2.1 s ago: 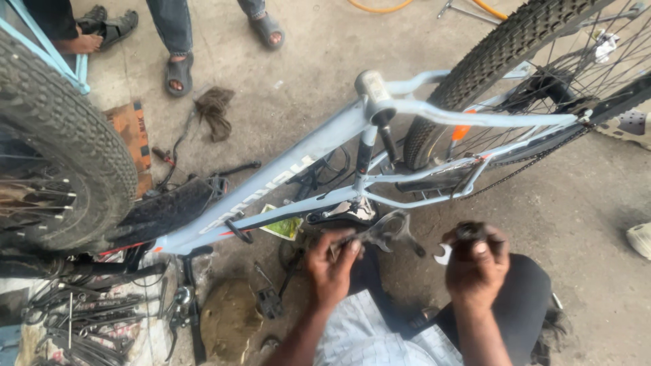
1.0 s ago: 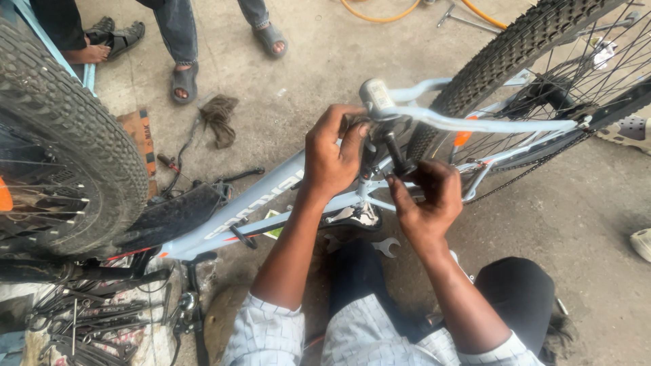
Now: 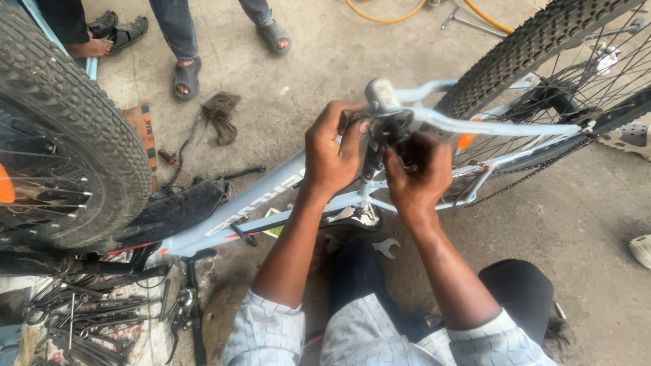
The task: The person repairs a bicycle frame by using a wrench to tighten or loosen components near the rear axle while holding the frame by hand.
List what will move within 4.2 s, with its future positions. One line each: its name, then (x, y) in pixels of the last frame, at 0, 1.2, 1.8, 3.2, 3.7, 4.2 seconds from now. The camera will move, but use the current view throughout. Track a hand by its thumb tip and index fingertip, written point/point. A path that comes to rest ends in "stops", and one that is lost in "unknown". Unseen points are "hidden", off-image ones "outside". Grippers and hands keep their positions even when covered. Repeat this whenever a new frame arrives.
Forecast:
black bottom bracket cup: (404, 145) (400, 129) (402, 127) (400, 125) (403, 128) (399, 124)
left hand: (366, 119)/(363, 108) (377, 129)/(364, 135) (388, 139)/(384, 130) (386, 142)/(380, 135) (393, 142)/(393, 128) (389, 138)/(387, 125)
right hand: (389, 147)/(413, 137) (395, 144)/(413, 126) (414, 133)/(414, 126) (414, 131)/(415, 119) (413, 125)/(417, 112) (411, 131)/(407, 119)

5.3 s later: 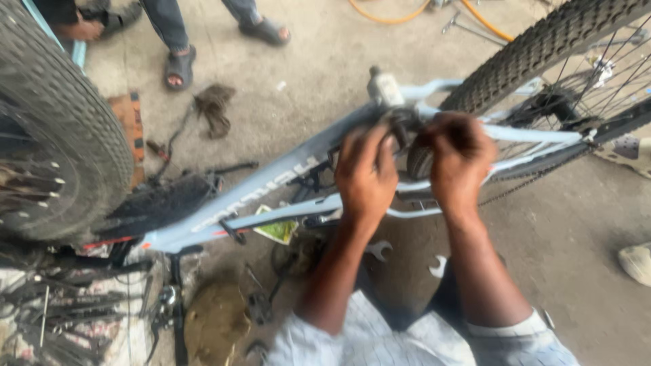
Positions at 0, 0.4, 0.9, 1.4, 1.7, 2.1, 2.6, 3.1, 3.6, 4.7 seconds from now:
dark metal mounting bracket plate: (372, 120) (370, 122) (372, 119) (369, 117) (368, 128) (368, 128) (379, 106) (380, 103) (380, 104) (375, 105)
left hand: (387, 142)/(384, 129) (383, 143)/(383, 137) (391, 141)/(390, 128) (397, 139)/(400, 124) (393, 149)/(392, 138) (369, 157)/(362, 153) (379, 118)/(373, 86) (377, 114)/(379, 108) stops
right hand: (425, 126)/(428, 119) (436, 125)/(435, 119) (422, 129)/(428, 122) (418, 127)/(425, 121) (438, 121)/(439, 121) (407, 135)/(423, 125) (396, 127)/(414, 121) (387, 129)/(391, 119) (393, 123)/(407, 114) (388, 126)/(401, 119)

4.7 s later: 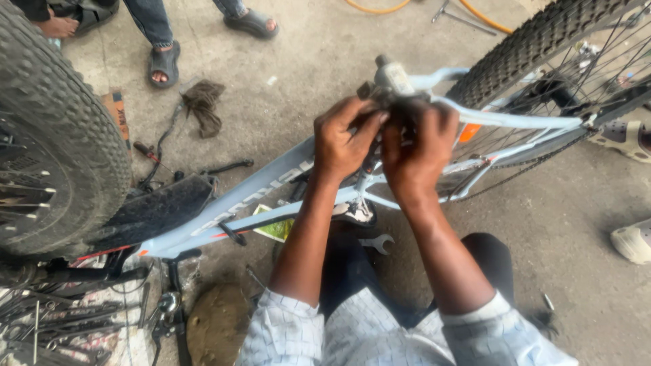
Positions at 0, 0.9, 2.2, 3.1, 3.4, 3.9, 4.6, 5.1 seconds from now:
large flat silver double-ended wrench: (443, 260) (443, 260) (443, 260) (443, 260) (443, 260) (443, 260) (479, 253) (477, 163)
dark metal mounting bracket plate: (379, 97) (381, 98) (378, 98) (361, 97) (358, 98) (352, 99) (344, 101) (371, 93)
left hand: (384, 111)/(381, 99) (384, 112)/(379, 105) (379, 115)/(373, 107) (368, 116)/(359, 112) (344, 110)/(334, 109) unknown
right hand: (395, 118)/(409, 110) (397, 122)/(413, 110) (395, 123)/(408, 111) (387, 123)/(406, 111) (401, 159)/(412, 133) (483, 281)/(491, 274) (449, 284)/(456, 289) (441, 171)/(437, 174)

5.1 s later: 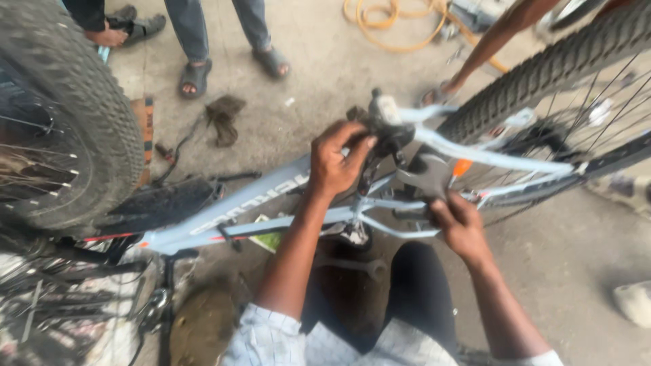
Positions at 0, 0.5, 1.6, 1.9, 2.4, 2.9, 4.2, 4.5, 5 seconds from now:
large flat silver double-ended wrench: (439, 193) (414, 178) (531, 140) (388, 189) (369, 186) (474, 158) (477, 134) (450, 102) (491, 137)
left hand: (372, 136)/(366, 131) (379, 136)/(376, 127) (377, 133)/(377, 128) (374, 136)/(372, 132) (377, 139)/(375, 135) (379, 138)/(377, 135) (382, 140)/(379, 131) (371, 133)/(378, 133) (387, 151)/(379, 130)
right hand: (435, 203)/(432, 205) (407, 169)/(399, 178) (505, 150)/(507, 153) (385, 191)/(379, 202) (371, 182)/(357, 193) (453, 163)/(463, 160) (476, 137)/(478, 136) (461, 114)/(463, 97) (485, 131)/(495, 132)

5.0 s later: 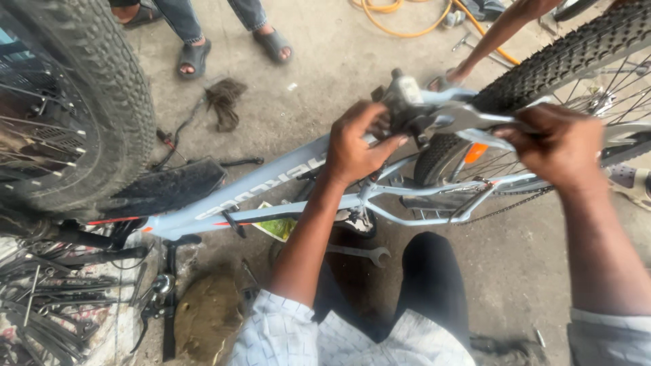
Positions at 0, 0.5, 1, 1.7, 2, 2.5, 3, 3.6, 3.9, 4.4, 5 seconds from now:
large flat silver double-ended wrench: (509, 122) (498, 113) (494, 113) (489, 106) (465, 91) (556, 208) (470, 256) (471, 264) (435, 246) (400, 219) (398, 182)
left hand: (402, 135)/(394, 113) (413, 132)/(394, 116) (415, 132)/(397, 113) (420, 133)/(400, 111) (423, 132)/(399, 110) (393, 147)/(382, 110) (418, 148)/(424, 155) (421, 142)/(428, 152) (420, 165)/(415, 160) (398, 193)/(392, 181) (392, 149)/(386, 156)
right hand: (501, 117)/(512, 117) (487, 118)/(498, 111) (487, 118)/(497, 113) (501, 114)/(504, 97) (484, 92)/(497, 72) (583, 182)/(567, 183) (470, 251)/(461, 244) (470, 261)/(459, 256) (435, 248)/(425, 244) (393, 241)/(409, 214) (372, 204)/(395, 188)

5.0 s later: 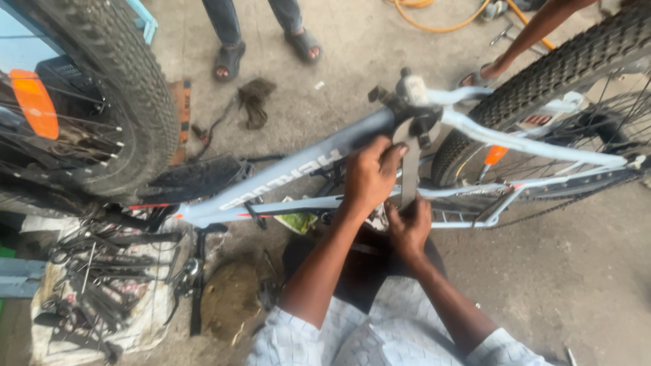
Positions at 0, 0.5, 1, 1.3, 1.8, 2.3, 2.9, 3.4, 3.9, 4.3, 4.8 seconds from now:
large flat silver double-ended wrench: (410, 181) (404, 176) (412, 175) (411, 174) (414, 177) (423, 178) (425, 185) (427, 178) (444, 163) (450, 163) (434, 220)
light blue bicycle: (349, 139) (349, 139) (349, 139) (349, 139) (337, 145) (341, 146) (353, 150) (353, 150) (351, 154) (349, 158) (354, 147)
left hand: (401, 148)/(396, 155) (395, 148)/(389, 155) (399, 147)/(391, 150) (399, 147)/(391, 151) (380, 114)/(381, 98) (376, 145)/(373, 137) (452, 188)/(443, 168) (454, 177)/(448, 149) (470, 165)/(474, 159) (476, 166)/(471, 146) (436, 192)/(449, 186)
right hand: (385, 203)/(410, 187) (387, 193)/(402, 188) (401, 188)/(416, 185) (398, 189)/(414, 188) (404, 185)/(416, 183) (420, 193)/(433, 180) (428, 190)/(445, 182) (429, 182)/(481, 157) (446, 173)/(485, 150) (456, 175)/(488, 151) (449, 269)/(461, 236)

